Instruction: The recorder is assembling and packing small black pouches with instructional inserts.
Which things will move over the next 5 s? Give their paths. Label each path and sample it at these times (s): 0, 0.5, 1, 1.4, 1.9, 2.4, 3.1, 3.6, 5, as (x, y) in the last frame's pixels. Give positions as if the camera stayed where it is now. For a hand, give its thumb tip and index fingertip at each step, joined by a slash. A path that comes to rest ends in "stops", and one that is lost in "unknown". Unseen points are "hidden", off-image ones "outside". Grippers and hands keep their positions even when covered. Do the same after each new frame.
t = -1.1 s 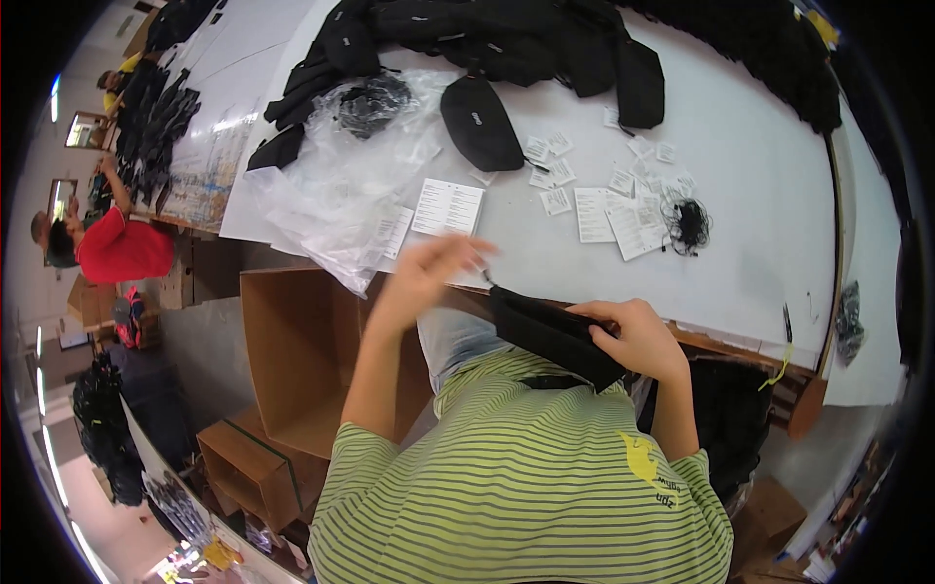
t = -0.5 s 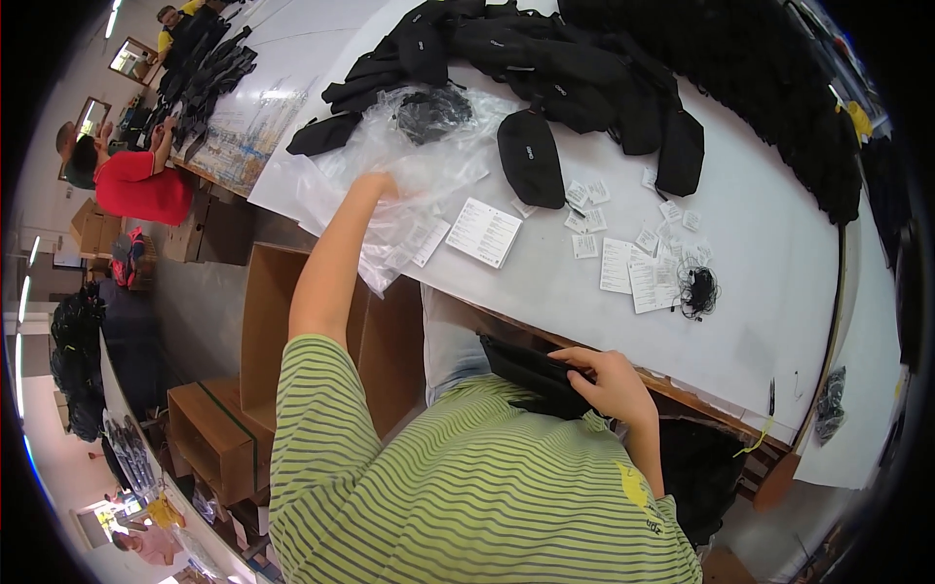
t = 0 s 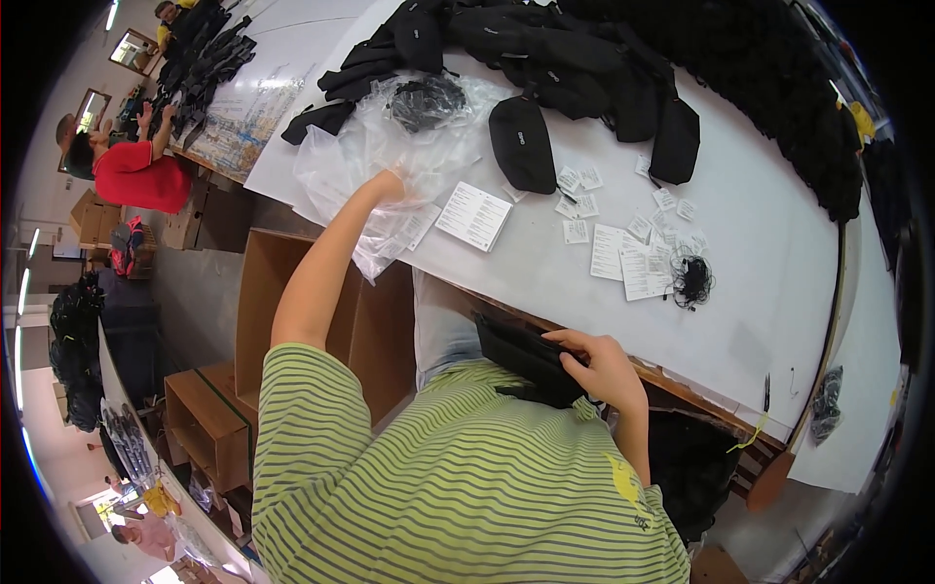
black zippered pouch with loop: (529, 356) (531, 358) (549, 350) (602, 296) (588, 287) (590, 297) (595, 276) (598, 263) (585, 284)
handful of small white sachets: hidden (355, 150) (592, 191) (585, 196) stops
black and white hang tag: hidden hidden hidden (620, 373) (617, 360) (614, 349) (636, 322) (645, 293) (700, 291)
left hand: (425, 200)/(416, 181) (372, 145)/(356, 149) (590, 187)/(587, 182) (598, 232)/(601, 223) (563, 309)/(577, 292) (570, 312)/(577, 299) (572, 303)/(573, 288) (569, 285)/(567, 268) (569, 296)/(572, 283)
right hand: (565, 357)/(552, 335) (565, 360)/(552, 338) (585, 361)/(574, 338) (637, 323)/(631, 296) (630, 299)/(623, 279) (605, 370)/(649, 322) (614, 326)/(652, 311) (634, 314)/(665, 287) (706, 298)/(693, 295)

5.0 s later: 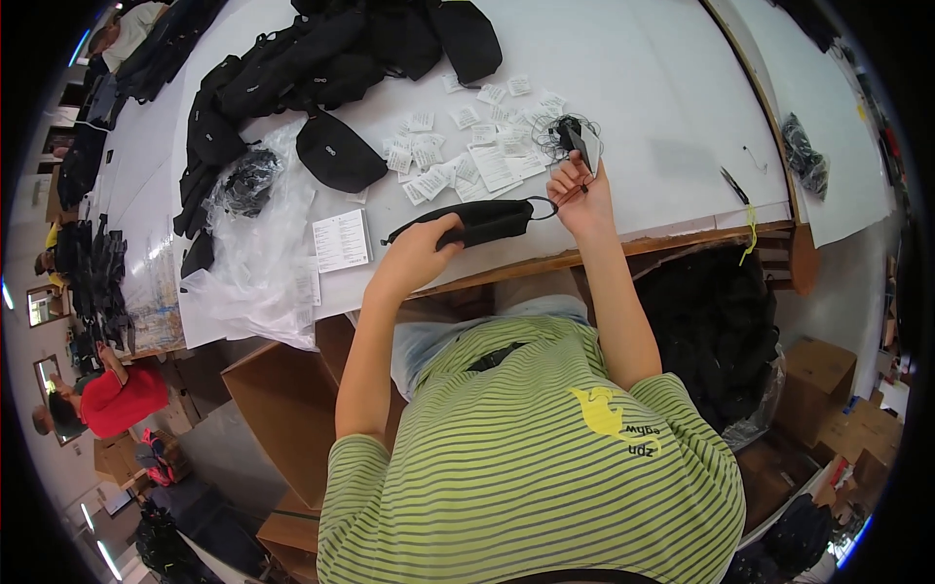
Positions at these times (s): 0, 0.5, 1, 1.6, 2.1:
black zippered pouch with loop: (467, 223) (469, 224) (457, 225) (445, 225) (456, 226)
black and white hang tag: (584, 146) (574, 130) (510, 177) hidden hidden
right hand: (596, 148)/(580, 155) (582, 127)/(562, 144) (517, 181)/(532, 181) (470, 241)/(479, 221) (496, 245)/(491, 209)

